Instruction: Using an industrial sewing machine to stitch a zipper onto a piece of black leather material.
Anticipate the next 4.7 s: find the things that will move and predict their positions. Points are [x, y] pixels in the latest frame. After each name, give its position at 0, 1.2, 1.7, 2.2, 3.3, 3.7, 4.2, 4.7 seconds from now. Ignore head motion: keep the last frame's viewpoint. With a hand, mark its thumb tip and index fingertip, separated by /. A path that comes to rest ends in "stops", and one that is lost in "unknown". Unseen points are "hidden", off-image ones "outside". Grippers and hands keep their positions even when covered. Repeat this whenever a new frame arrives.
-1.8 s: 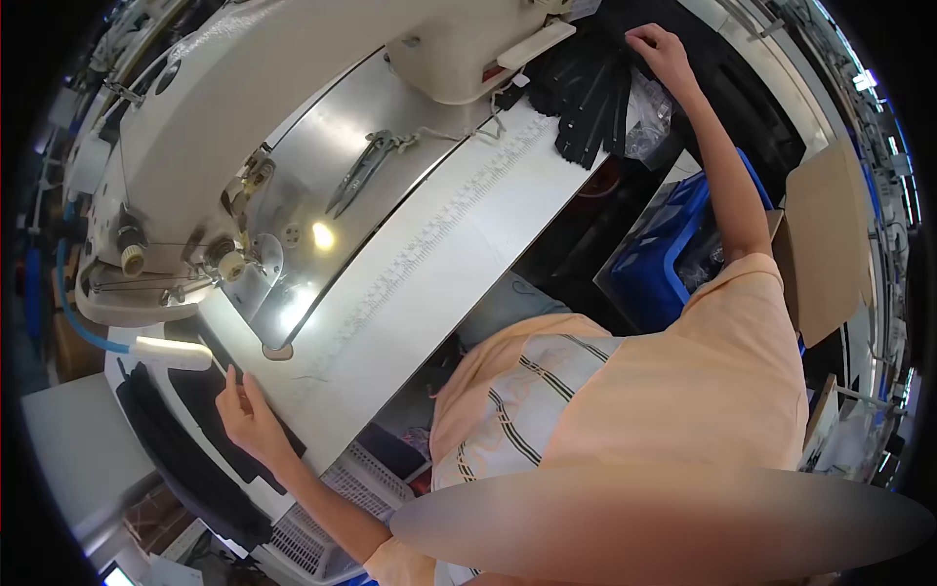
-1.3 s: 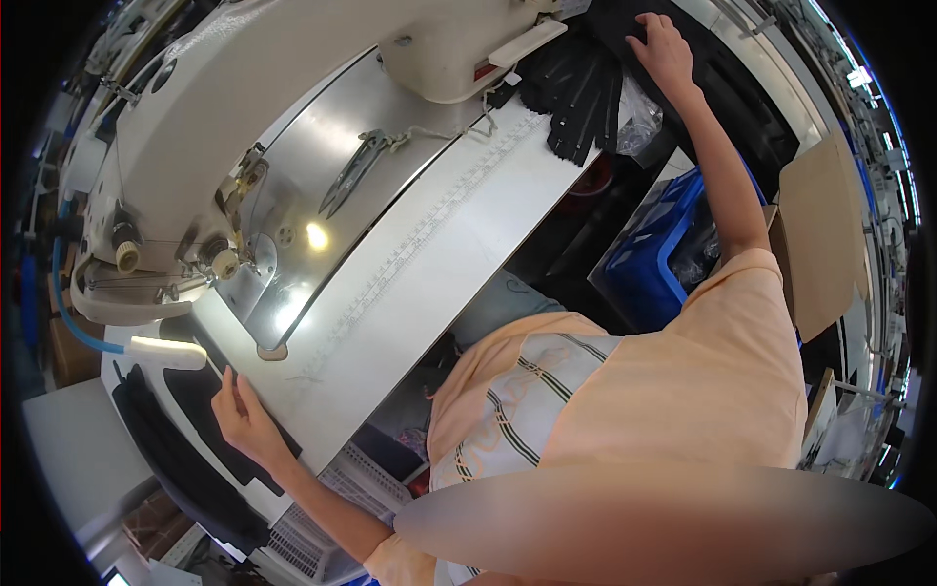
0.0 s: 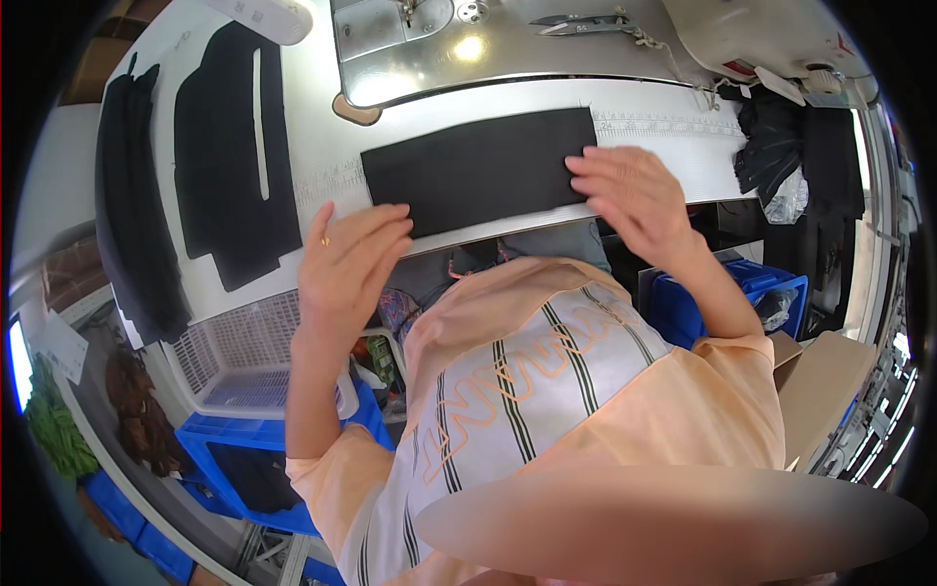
black rectangular fabric strip: [480, 171] [486, 157] [472, 169] [462, 153] [512, 189] [511, 180] stops
black zipper: hidden hidden hidden [761, 160] [472, 157] [466, 157] [449, 157] [450, 158]
left hand: [396, 246]/[403, 222] [426, 242]/[403, 200] [416, 136]/[413, 87] [417, 129]/[418, 89] [444, 138]/[438, 104] [432, 124]/[443, 105] [418, 122]/[426, 102] [409, 112]/[417, 90]
right hand: [592, 203]/[586, 177] [593, 220]/[595, 177] [791, 157]/[787, 145] [770, 150]/[773, 133] [471, 124]/[470, 108] [477, 120]/[468, 91] [472, 115]/[453, 76] [476, 112]/[452, 79]

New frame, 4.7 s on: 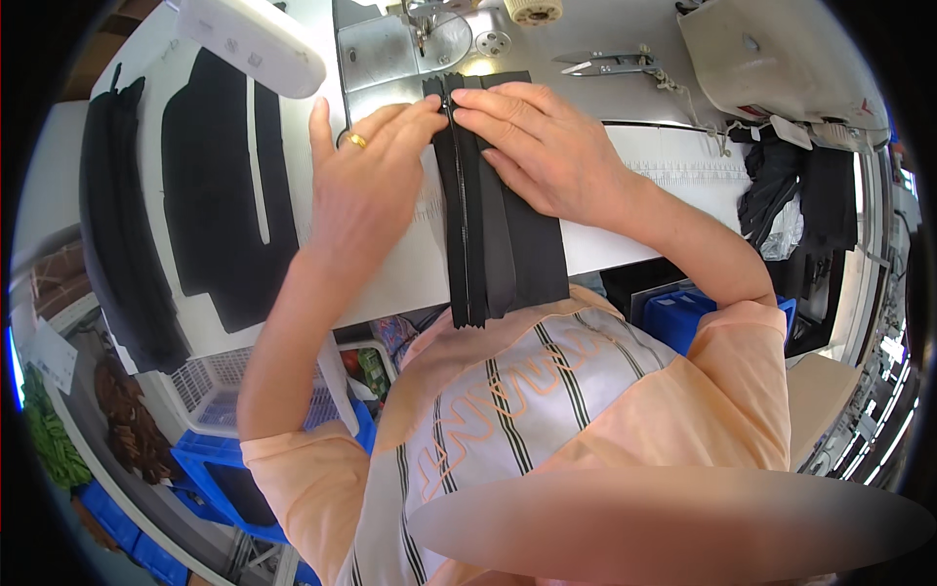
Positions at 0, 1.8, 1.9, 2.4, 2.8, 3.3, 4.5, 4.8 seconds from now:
black rectangular fabric strip: [518, 223] [530, 234] [533, 237] [527, 214] [532, 214] [590, 228] [547, 240] [548, 229]
black zipper: [461, 202] [474, 203] [476, 203] [479, 186] [482, 190] [558, 192] [460, 145] [477, 179]
black leather panel with a slot: [223, 190] [223, 190] [223, 190] [223, 190] [219, 175] [305, 220] [426, 218] [415, 199]
left hand: [418, 149]/[428, 126] [448, 169]/[434, 114] [448, 168]/[435, 114] [325, 247]/[289, 199] [225, 285]/[235, 234] [362, 328]/[360, 291] [463, 342]/[460, 272] [465, 331]/[480, 281]
right hand: [489, 152]/[468, 118] [471, 160]/[463, 123] [472, 170]/[465, 128] [477, 159]/[472, 113] [482, 155]/[474, 112] [564, 164]/[562, 124] [501, 165]/[493, 122] [502, 148]/[484, 112]

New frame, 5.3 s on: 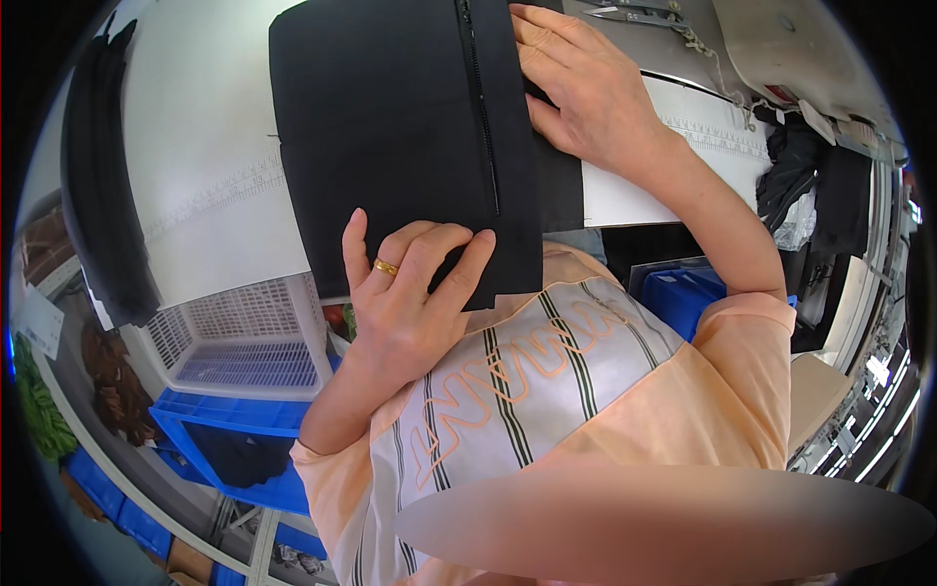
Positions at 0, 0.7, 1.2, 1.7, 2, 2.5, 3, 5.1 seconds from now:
black rectangular fabric strip: [559, 176] [557, 175] [557, 172] [551, 175] [552, 174] [552, 175] [548, 172] [538, 70]
black zipper: [483, 117] [484, 124] [482, 114] [477, 114] [478, 113] [478, 113] [476, 104] [465, 73]
black leather panel with a slot: [404, 135] [403, 136] [404, 131] [411, 123] [421, 118] [422, 120] [419, 114] [411, 94]
left hand: [446, 279]/[482, 235] [459, 284]/[474, 245] [469, 296]/[475, 242] [446, 127]/[454, 86] [435, 53]/[444, 21] [449, 61]/[452, 20] [456, 67]/[445, 15] [448, 38]/outside

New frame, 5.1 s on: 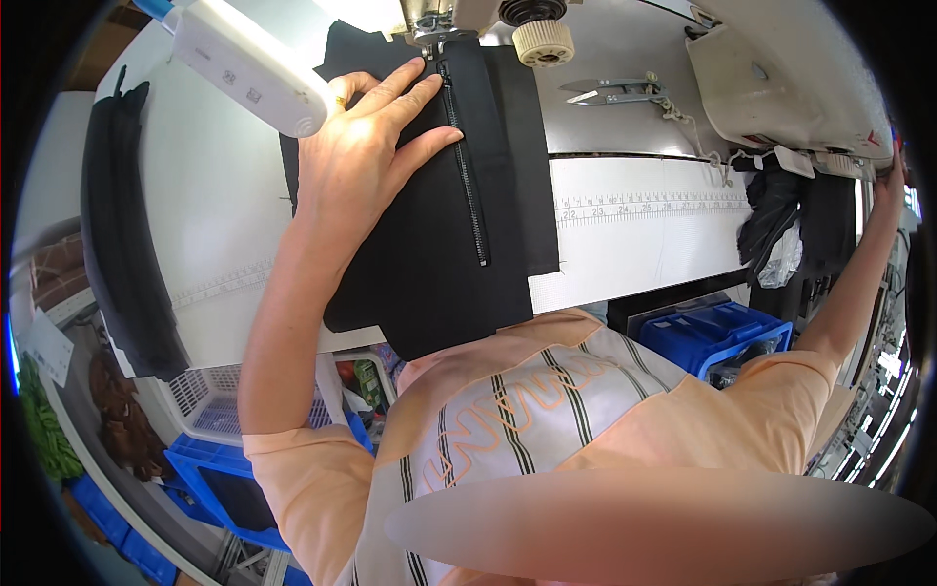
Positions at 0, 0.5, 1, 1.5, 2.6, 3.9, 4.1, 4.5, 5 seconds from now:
black rectangular fabric strip: [530, 161] [536, 159] [534, 160] [534, 173] [538, 191] [531, 182] [529, 183] [516, 102] [516, 102]
black zipper: [464, 167] [470, 163] [467, 162] [465, 164] [467, 161] [457, 131] stops
black leather panel with a slot: [417, 188] [424, 186] [420, 185] [418, 184] [419, 182] [415, 169] [415, 173] [409, 170] [388, 179]
left hand: [448, 132]/[430, 81] [451, 128]/[433, 77] [448, 131]/[433, 78] [447, 129]/[432, 79] [460, 155]/[442, 93] [455, 134]/[437, 83] [454, 135]/[435, 85] [447, 184]/[439, 112] [437, 254]/[431, 222]

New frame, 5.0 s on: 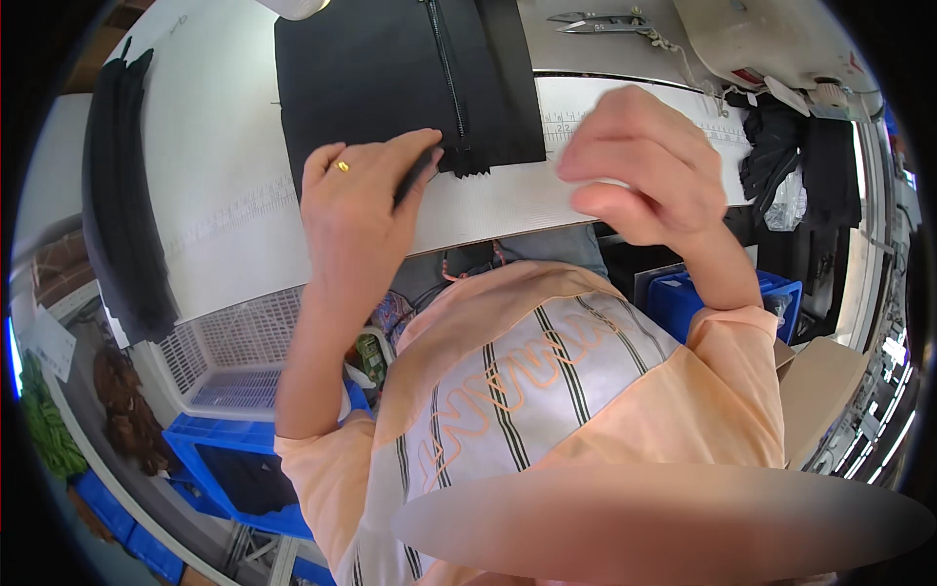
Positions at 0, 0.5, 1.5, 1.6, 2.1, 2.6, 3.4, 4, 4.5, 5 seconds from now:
black rectangular fabric strip: [515, 88] [516, 75] [536, 82] [536, 84] [533, 78] [537, 78] [530, 53] [527, 51] [522, 37] [513, 17]
black zipper: [445, 66] [459, 51] [456, 50] [453, 55] [455, 61] [457, 62] [454, 44] [451, 49] [449, 31] [449, 17]
black leather panel with a slot: [389, 91] [378, 53] [398, 75] [397, 80] [399, 82] [401, 80] [399, 64] [405, 81] [404, 66] [403, 47]
left hand: [438, 167]/[432, 132] [412, 111]/[412, 91] [413, 189]/[446, 137] [422, 204]/[447, 152] [442, 218]/[460, 169] [451, 218]/[465, 164] [478, 215]/[459, 152] [437, 103]/[433, 60] [432, 85]/[431, 43] [419, 47]/[425, 20]
right hand: [538, 197]/[551, 168] [496, 167]/[482, 149] [505, 193]/[495, 176] [505, 210]/[495, 190] [493, 239]/[489, 211] [498, 247]/[493, 220] [526, 170]/[479, 145] [520, 176]/[481, 147] [509, 147]/[474, 120] [496, 103]/[467, 74]

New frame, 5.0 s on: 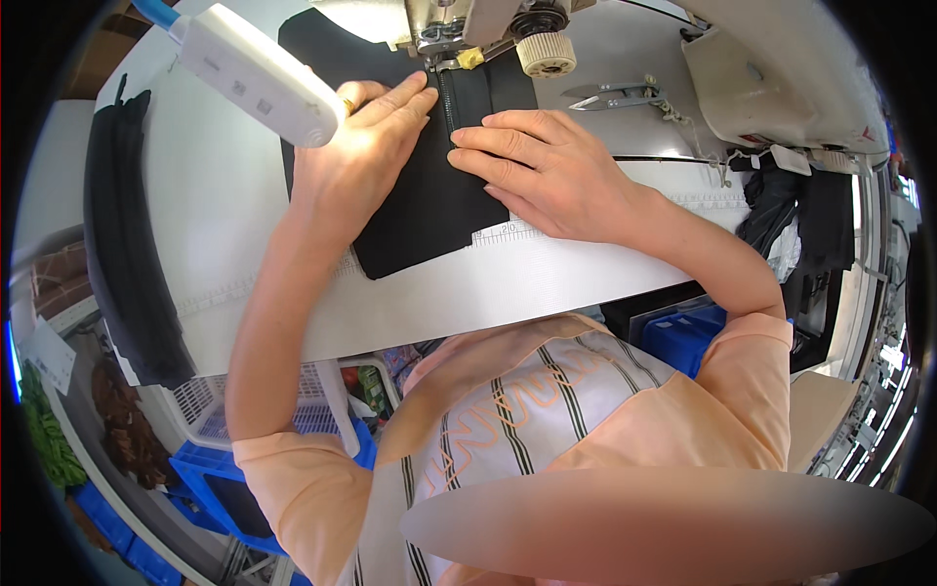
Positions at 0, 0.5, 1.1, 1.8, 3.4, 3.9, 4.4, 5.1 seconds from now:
black rectangular fabric strip: [512, 88] [498, 65] [494, 73] [493, 45] [537, 124] [545, 127] [537, 130] [561, 212]
black zipper: [447, 79] [444, 76] [441, 73] [440, 63] [543, 67] [555, 67] [540, 69] [557, 167]
black leather panel with a slot: [401, 126] [378, 85] [372, 69] [369, 58] [565, 48] [580, 44] [563, 47] [533, 113]
left hand: [417, 123]/[423, 94] [433, 149]/[429, 111] [446, 142]/[442, 97] [443, 129]/[435, 91] [399, 120]/[422, 86] [407, 103]/[434, 81] [396, 106]/[421, 84] [453, 176]/[447, 151]
right hand: [495, 184]/[467, 160] [482, 148]/[453, 115] [502, 100]/[504, 95] [477, 117]/[463, 83] unknown

